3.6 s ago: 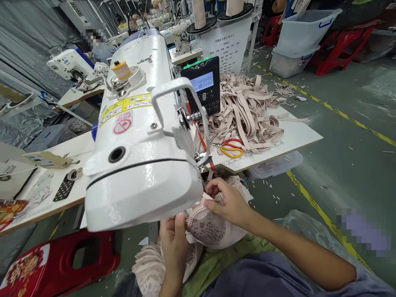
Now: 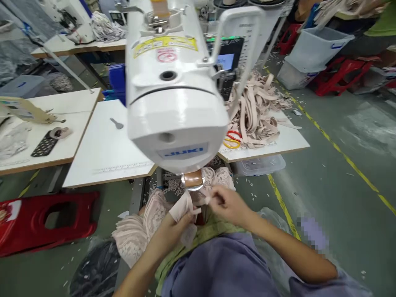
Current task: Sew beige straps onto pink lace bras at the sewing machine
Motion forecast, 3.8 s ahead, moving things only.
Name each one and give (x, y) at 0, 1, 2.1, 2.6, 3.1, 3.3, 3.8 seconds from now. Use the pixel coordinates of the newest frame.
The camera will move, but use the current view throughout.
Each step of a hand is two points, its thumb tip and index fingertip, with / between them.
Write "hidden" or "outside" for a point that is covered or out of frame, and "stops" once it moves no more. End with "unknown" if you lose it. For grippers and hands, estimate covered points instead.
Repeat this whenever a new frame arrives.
pink lace bra: (197, 202) (190, 201) (198, 197) (198, 198) (194, 212) (181, 204) (184, 188)
beige strap: (203, 196) (200, 204) (205, 198) (211, 199) (214, 193) (205, 186) (203, 179)
left hand: (195, 209)/(196, 211) (198, 208)/(198, 206) (202, 206)/(206, 209) (205, 201)/(203, 201) (150, 225)/(175, 193) (157, 227)/(159, 185) (190, 201)/(196, 183)
right hand: (213, 201)/(211, 201) (202, 208)/(200, 211) (209, 206)/(208, 203) (203, 204)/(204, 205) (208, 207)/(203, 205) (202, 190)/(204, 193) (200, 181)/(209, 182)

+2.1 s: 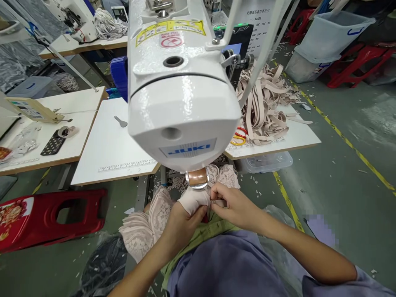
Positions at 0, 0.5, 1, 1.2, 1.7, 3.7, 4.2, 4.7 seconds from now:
pink lace bra: (203, 195) (203, 196) (198, 210) (186, 202) (188, 186) (194, 195) (214, 194) (203, 191)
beige strap: (210, 196) (216, 198) (219, 191) (209, 184) (207, 177) hidden hidden hidden
left hand: (207, 204)/(211, 208) (210, 199)/(208, 199) (154, 223)/(179, 191) (162, 225)/(163, 183) (194, 199)/(201, 181) (201, 194)/(199, 174) (201, 194)/(199, 173) (199, 195)/(193, 172)
right hand: (214, 204)/(213, 202) (208, 202)/(209, 203) (214, 206)/(208, 204) (207, 188)/(209, 192) (204, 179)/(214, 180) unknown

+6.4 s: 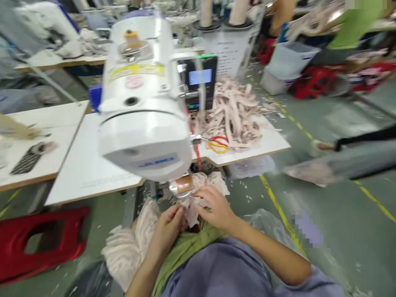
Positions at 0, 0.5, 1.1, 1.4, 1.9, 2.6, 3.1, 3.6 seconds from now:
pink lace bra: (199, 196) (192, 198) (201, 193) (197, 198) (189, 206) (182, 203) stops
beige strap: (188, 204) (182, 205) (182, 206) (180, 204) (180, 211) (173, 208) (171, 207) hidden
red and yellow scissors: (216, 144) (216, 144) (209, 145) (228, 162) (201, 218) (197, 220) (208, 214) hidden
left hand: (187, 205)/(189, 218) (184, 206)/(187, 216) (182, 203)/(182, 217) (181, 200)/(184, 210) (181, 207)/(182, 215) (175, 203)/(177, 214) (171, 203)/(173, 218) (184, 216)/(188, 223)

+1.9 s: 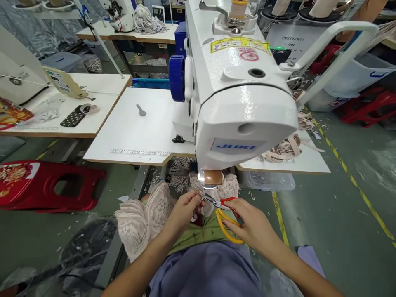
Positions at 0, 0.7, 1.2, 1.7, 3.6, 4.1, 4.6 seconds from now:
pink lace bra: (212, 198) (207, 194) (207, 194) (208, 196) (199, 190) (198, 194) (197, 189)
beige strap: (202, 200) (197, 195) (195, 194) hidden hidden hidden hidden
left hand: (204, 196)/(203, 205) (201, 191)/(198, 202) (196, 190)/(193, 204) (208, 206)/(210, 214) (210, 198)/(208, 186) (210, 197)/(207, 180) (205, 200)/(203, 179)
right hand: (226, 219)/(221, 206) (222, 221)/(217, 205) (233, 214)/(228, 204) (226, 198)/(216, 194) unknown

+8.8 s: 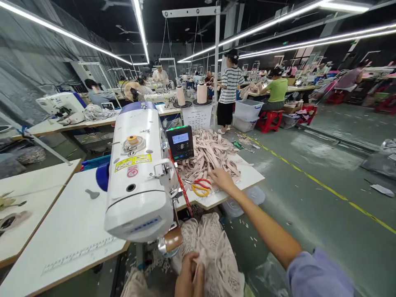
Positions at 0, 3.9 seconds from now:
pink lace bra: (212, 252) (184, 257)
left hand: (202, 258)/(203, 256) (168, 248)/(176, 245)
right hand: (206, 172)/(207, 169) (169, 217)/(166, 214)

